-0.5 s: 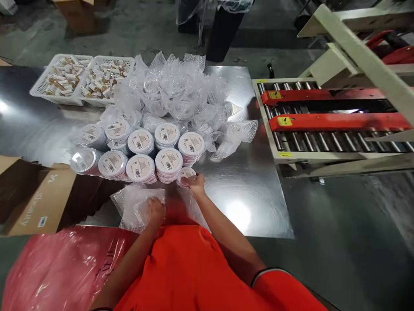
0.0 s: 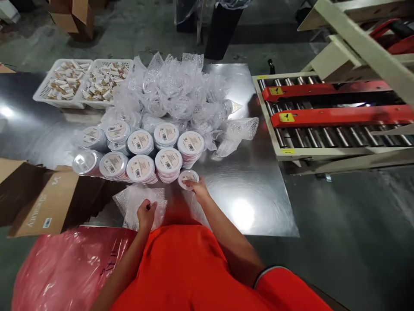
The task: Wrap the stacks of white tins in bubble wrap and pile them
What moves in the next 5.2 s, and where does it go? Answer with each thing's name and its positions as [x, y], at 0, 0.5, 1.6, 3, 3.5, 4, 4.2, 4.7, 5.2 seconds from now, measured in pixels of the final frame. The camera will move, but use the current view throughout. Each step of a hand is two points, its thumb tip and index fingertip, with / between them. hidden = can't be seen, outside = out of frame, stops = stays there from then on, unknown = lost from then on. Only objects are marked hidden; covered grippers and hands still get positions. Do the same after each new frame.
stack of white tins: hidden [179, 215] [186, 219] [215, 154] [214, 170] stops
bubble wrap bag: [146, 204] [157, 202] [171, 214] [216, 154] [216, 172] stops
stack of white tins: hidden [187, 178] [187, 178] [187, 178] [187, 177] [194, 193] [200, 200] [196, 198] [177, 218]
left hand: [156, 200]/[150, 211] [179, 212]/[175, 210] [171, 204]/[170, 217] [157, 218]/[156, 219] [152, 215]/[154, 220] [153, 203]/[151, 210] [159, 209]/[154, 207] [141, 209]/[140, 213] unknown

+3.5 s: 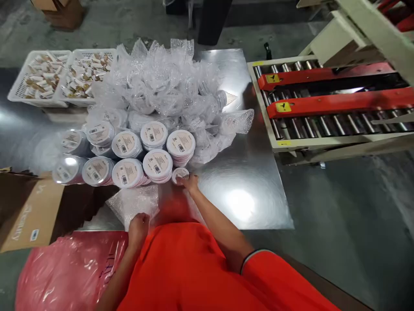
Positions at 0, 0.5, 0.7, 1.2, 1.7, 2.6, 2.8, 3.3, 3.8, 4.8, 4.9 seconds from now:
stack of white tins: [180, 176] [188, 193] [193, 201] [188, 201] [166, 227] [172, 214] [177, 232] [175, 224] [174, 224] [182, 205] [189, 203]
bubble wrap bag: [140, 205] [139, 206] [140, 206] [132, 213] [143, 213] [161, 213] [150, 233] [177, 219] [181, 220] [182, 200] [188, 198]
left hand: [147, 217]/[149, 223] [145, 207]/[145, 213] [153, 212]/[147, 210] [132, 215]/[132, 219] unknown
right hand: [179, 175]/[185, 174] [184, 190]/[186, 190] [193, 200]/[192, 198] [191, 202]/[190, 198] [173, 229]/[168, 218] [170, 225]/[174, 200] [174, 223]/[172, 214] [186, 212]/[187, 216] unknown

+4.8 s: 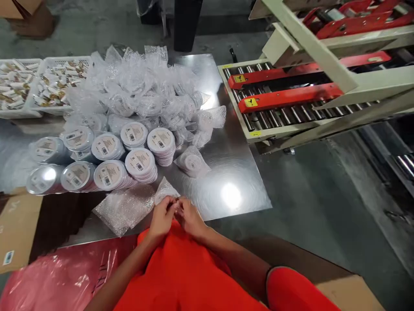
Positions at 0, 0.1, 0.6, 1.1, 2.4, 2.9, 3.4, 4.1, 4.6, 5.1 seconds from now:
stack of white tins: [168, 199] [175, 196] [189, 144] [188, 148] hidden [189, 149] stops
bubble wrap bag: [166, 193] [172, 191] [187, 142] [187, 146] [194, 151] stops
stack of white tins: [161, 142] [161, 142] [161, 142] [161, 142] [162, 142] [184, 179] [166, 205] [175, 200] [177, 204] [172, 208]
bubble wrap bag: hidden hidden [135, 201] [136, 203] [131, 215] [136, 212] [145, 201] [158, 203] stops
left hand: [176, 203]/[177, 206] [175, 204]/[177, 203] [142, 213]/[142, 210] [149, 209]/[152, 205] [151, 212]/[150, 216] [149, 205]/[149, 208] [154, 203]/[153, 207] [158, 208]/[159, 209] [157, 203]/[158, 207] [168, 213]/[171, 215]
right hand: [175, 214]/[175, 207] [186, 199]/[183, 195] [197, 146]/[194, 142] [188, 150]/[190, 146] [157, 144]/[166, 134] [190, 184]/[189, 175] [171, 207]/[169, 202] [175, 205]/[178, 187] [173, 208]/[180, 194] [167, 214]/[170, 195]

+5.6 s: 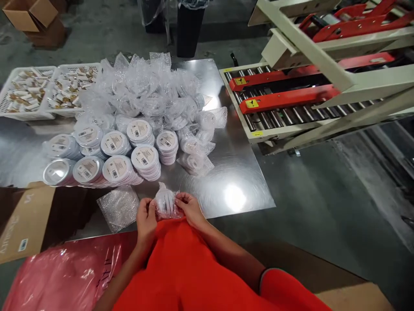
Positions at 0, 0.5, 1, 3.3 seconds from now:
stack of white tins: [166, 203] [166, 204] [187, 161] [181, 167]
bubble wrap bag: [166, 200] [164, 197] [185, 160] [181, 168]
stack of white tins: [167, 143] [167, 143] [167, 143] [160, 213]
bubble wrap bag: [119, 207] [119, 207] [119, 207] [152, 196]
left hand: [155, 199]/[155, 205] [170, 201]/[172, 205] [158, 205]/[160, 205] [152, 197]/[158, 208]
right hand: [175, 199]/[177, 199] [166, 214]/[164, 209] [191, 164]/[187, 166] [166, 214]/[162, 207]

